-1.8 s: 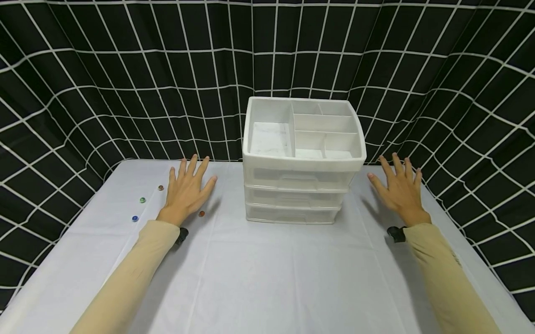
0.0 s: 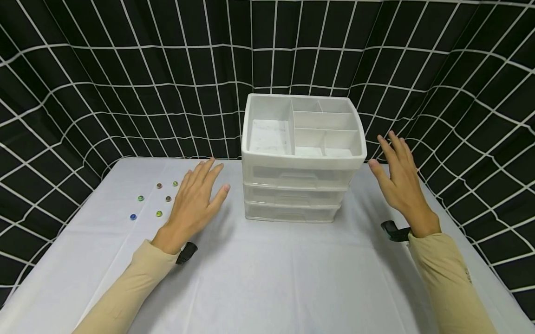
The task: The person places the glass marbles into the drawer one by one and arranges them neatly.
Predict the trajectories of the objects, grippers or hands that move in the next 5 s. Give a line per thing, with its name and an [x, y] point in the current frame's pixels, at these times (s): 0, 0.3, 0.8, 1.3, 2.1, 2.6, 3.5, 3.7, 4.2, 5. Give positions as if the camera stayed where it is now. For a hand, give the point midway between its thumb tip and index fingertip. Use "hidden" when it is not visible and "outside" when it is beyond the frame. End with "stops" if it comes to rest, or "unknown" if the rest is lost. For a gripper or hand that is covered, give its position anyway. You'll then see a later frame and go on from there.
left hand: [230, 175] [232, 178] [239, 182] [257, 187] [285, 193] [297, 193] [309, 185] [309, 181] [306, 180] [309, 192]

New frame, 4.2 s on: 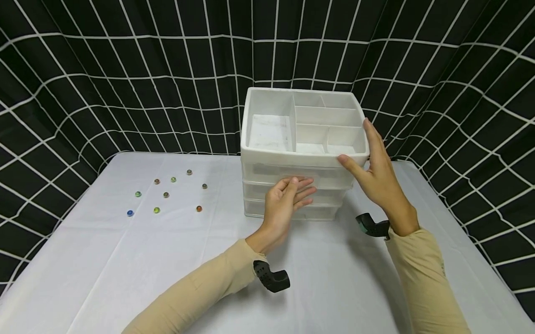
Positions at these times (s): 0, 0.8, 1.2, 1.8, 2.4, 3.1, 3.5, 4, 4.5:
clear plastic top drawer: [298, 173] [301, 181] [302, 184] [304, 189] [304, 193] [305, 196] stops
left hand: [307, 178] [311, 191] [312, 197] [313, 207] [313, 213] [315, 219] unknown

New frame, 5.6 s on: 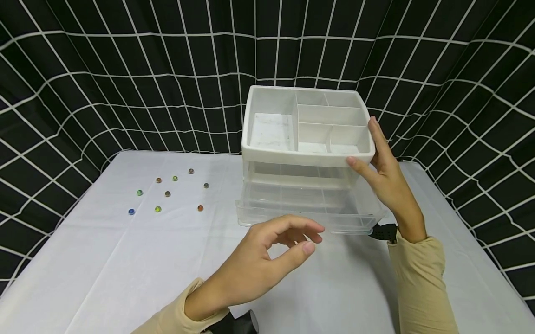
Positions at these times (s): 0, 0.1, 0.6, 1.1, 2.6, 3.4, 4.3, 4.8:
left hand: [324, 239] [318, 236] [280, 206] [251, 181] [218, 170] [214, 186] [210, 203] [208, 210]

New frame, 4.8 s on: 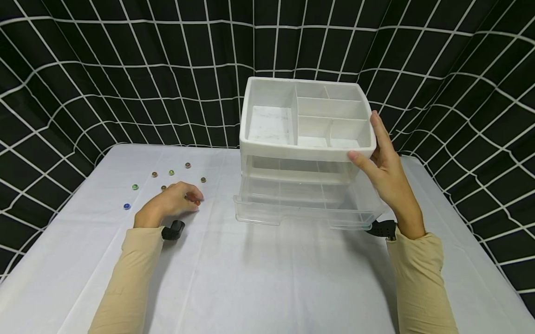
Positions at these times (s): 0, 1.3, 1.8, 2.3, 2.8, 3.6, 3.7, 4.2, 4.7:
red-orange glass marble: [197, 202] [202, 198] [202, 192] [202, 188] [204, 185] [210, 174] [211, 173] [216, 169] [224, 166]
left hand: [206, 205] [207, 200] [208, 194] [209, 191] [212, 188] [217, 177] [218, 176] [222, 172] [230, 169]

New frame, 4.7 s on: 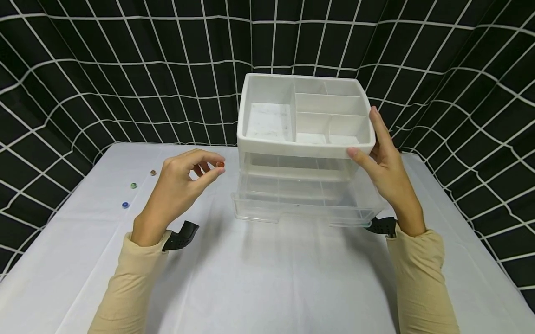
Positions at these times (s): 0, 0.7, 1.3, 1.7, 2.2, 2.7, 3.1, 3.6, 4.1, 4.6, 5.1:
red-orange glass marble: [221, 164] [238, 164] [259, 165] [268, 166] [272, 171] [275, 176] [275, 181] [274, 185] [274, 186] [315, 203] [315, 203]
left hand: [228, 167] [244, 166] [265, 168] [274, 168] [278, 172] [280, 179] [281, 184] [281, 187] [280, 190] [280, 178] [259, 163]

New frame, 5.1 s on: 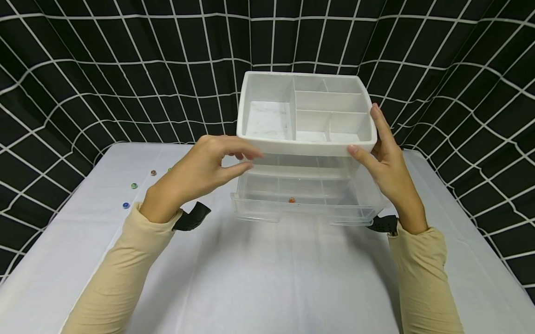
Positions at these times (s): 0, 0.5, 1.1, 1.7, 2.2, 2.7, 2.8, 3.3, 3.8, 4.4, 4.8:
left hand: [259, 162] [243, 160] [234, 166] [223, 169] [220, 170] [218, 171] [217, 172] [216, 171] [212, 172] stops

